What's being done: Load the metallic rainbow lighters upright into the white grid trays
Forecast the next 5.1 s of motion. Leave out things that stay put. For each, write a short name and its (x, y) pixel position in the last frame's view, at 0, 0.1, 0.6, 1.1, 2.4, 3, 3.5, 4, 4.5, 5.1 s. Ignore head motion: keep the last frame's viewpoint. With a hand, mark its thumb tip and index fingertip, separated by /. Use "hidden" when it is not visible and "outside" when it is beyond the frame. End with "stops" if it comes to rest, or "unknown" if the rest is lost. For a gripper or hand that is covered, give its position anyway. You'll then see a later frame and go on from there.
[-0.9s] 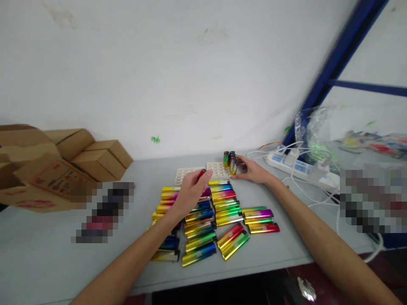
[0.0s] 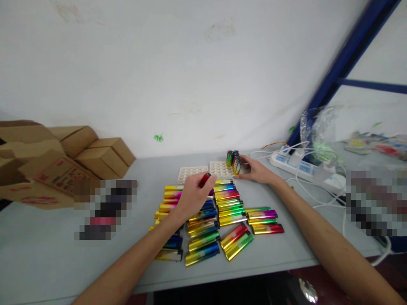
red and gold lighter: (203, 180) (204, 180) (204, 181) (210, 166) (230, 160) stops
green and gold lighter: (258, 209) (258, 209) (258, 209) (258, 209) (258, 209) (258, 209) (258, 209) (258, 204) (258, 199) (263, 190)
purple and gold lighter: (262, 215) (262, 215) (262, 215) (262, 215) (262, 215) (262, 215) (262, 215) (262, 215) (261, 203) (257, 204)
left hand: (214, 176)/(206, 190) (215, 175)/(206, 190) (213, 179)/(205, 190) (219, 165)/(218, 163) (223, 165)/(218, 163) (155, 189)/(148, 177) (267, 213)/(260, 210) (274, 221)/(265, 212) (265, 206)/(264, 204) (269, 194)/(272, 192)

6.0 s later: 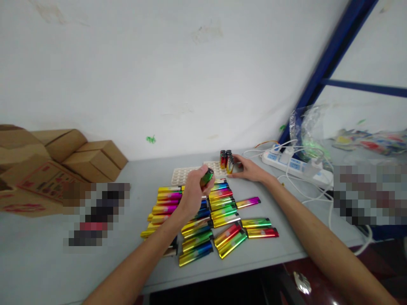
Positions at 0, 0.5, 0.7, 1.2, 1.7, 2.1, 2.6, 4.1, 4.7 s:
green and gold lighter: (206, 178) (207, 178) (208, 178) (209, 178) (208, 168) (218, 159) (223, 162) stops
purple and gold lighter: (247, 202) (247, 202) (247, 202) (247, 202) (247, 202) (247, 202) (247, 202) (213, 182) (208, 187)
left hand: (207, 164)/(207, 186) (211, 169)/(209, 186) (211, 166)/(211, 185) (213, 168)/(212, 186) (213, 157)/(221, 164) (225, 162)/(223, 158) (228, 166)/(226, 160) (227, 178)/(219, 189) (218, 184)/(210, 197)

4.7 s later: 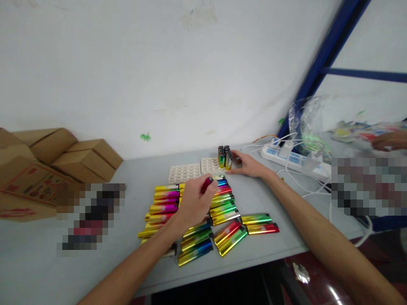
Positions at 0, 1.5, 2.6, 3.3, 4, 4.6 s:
purple and gold lighter: (206, 185) (216, 160) (223, 161) stops
green and gold lighter: (256, 219) (256, 219) (256, 219) (260, 217) (231, 172) (197, 174)
left hand: (216, 181)/(208, 195) (223, 163)/(222, 160) (224, 165)/(225, 159) (264, 214)/(258, 207) (240, 174)/(237, 168) (200, 162)/(200, 181)

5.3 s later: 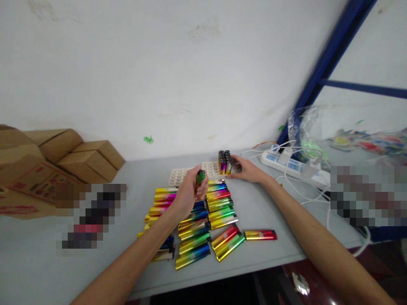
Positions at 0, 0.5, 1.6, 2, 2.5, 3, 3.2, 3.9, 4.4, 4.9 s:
green and gold lighter: (200, 179) (199, 179) (214, 157) stops
red and gold lighter: (260, 235) (260, 235) (260, 235) (260, 235) (260, 235) (267, 220) (239, 192) (199, 186) stops
left hand: (202, 167)/(202, 186) (203, 171)/(202, 185) (219, 155)/(215, 152) (220, 160)/(216, 156) (240, 187)/(239, 180) (278, 226)/(273, 219) (253, 195)/(245, 188) (203, 177)/(201, 195) stops

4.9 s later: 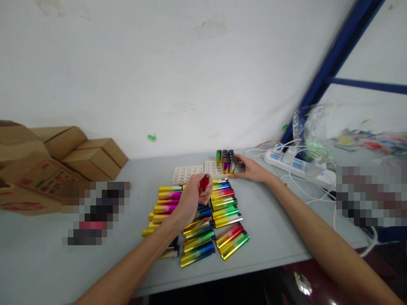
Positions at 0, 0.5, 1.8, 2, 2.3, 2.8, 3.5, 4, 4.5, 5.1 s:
red and gold lighter: (203, 184) (210, 166) (220, 158) stops
red and gold lighter: (223, 194) (223, 194) (223, 194) (223, 194) (223, 194) (223, 194) (229, 193) (222, 183) (210, 185) (205, 190)
left hand: (207, 173)/(207, 191) (215, 159)/(215, 160) (222, 162)/(215, 158) (218, 167)/(214, 166) (223, 190)/(222, 186) (228, 198)/(226, 195) (228, 196)/(226, 196) (223, 182)/(225, 182) (214, 175)/(222, 186) (219, 185)/(206, 201)

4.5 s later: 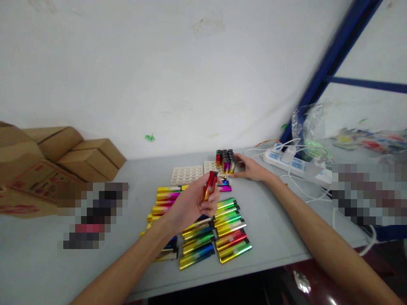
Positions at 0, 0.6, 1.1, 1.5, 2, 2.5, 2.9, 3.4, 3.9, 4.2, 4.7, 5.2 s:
red and gold lighter: (209, 186) (202, 191) (203, 191) (204, 193) (213, 162) (219, 157) stops
purple and gold lighter: (224, 189) (224, 189) (224, 189) (224, 189) (224, 189) (224, 189) (224, 189) (224, 189) (224, 189) (227, 188) (230, 177) (208, 182)
left hand: (213, 176)/(221, 187) (218, 186)/(205, 202) (217, 185)/(206, 203) (214, 189)/(205, 203) (217, 165)/(214, 164) (222, 161)/(220, 157) (221, 163)/(219, 156) (220, 162)/(214, 162) (221, 164)/(214, 162) (223, 191)/(224, 187) (229, 183)/(230, 181) (213, 174)/(209, 191)

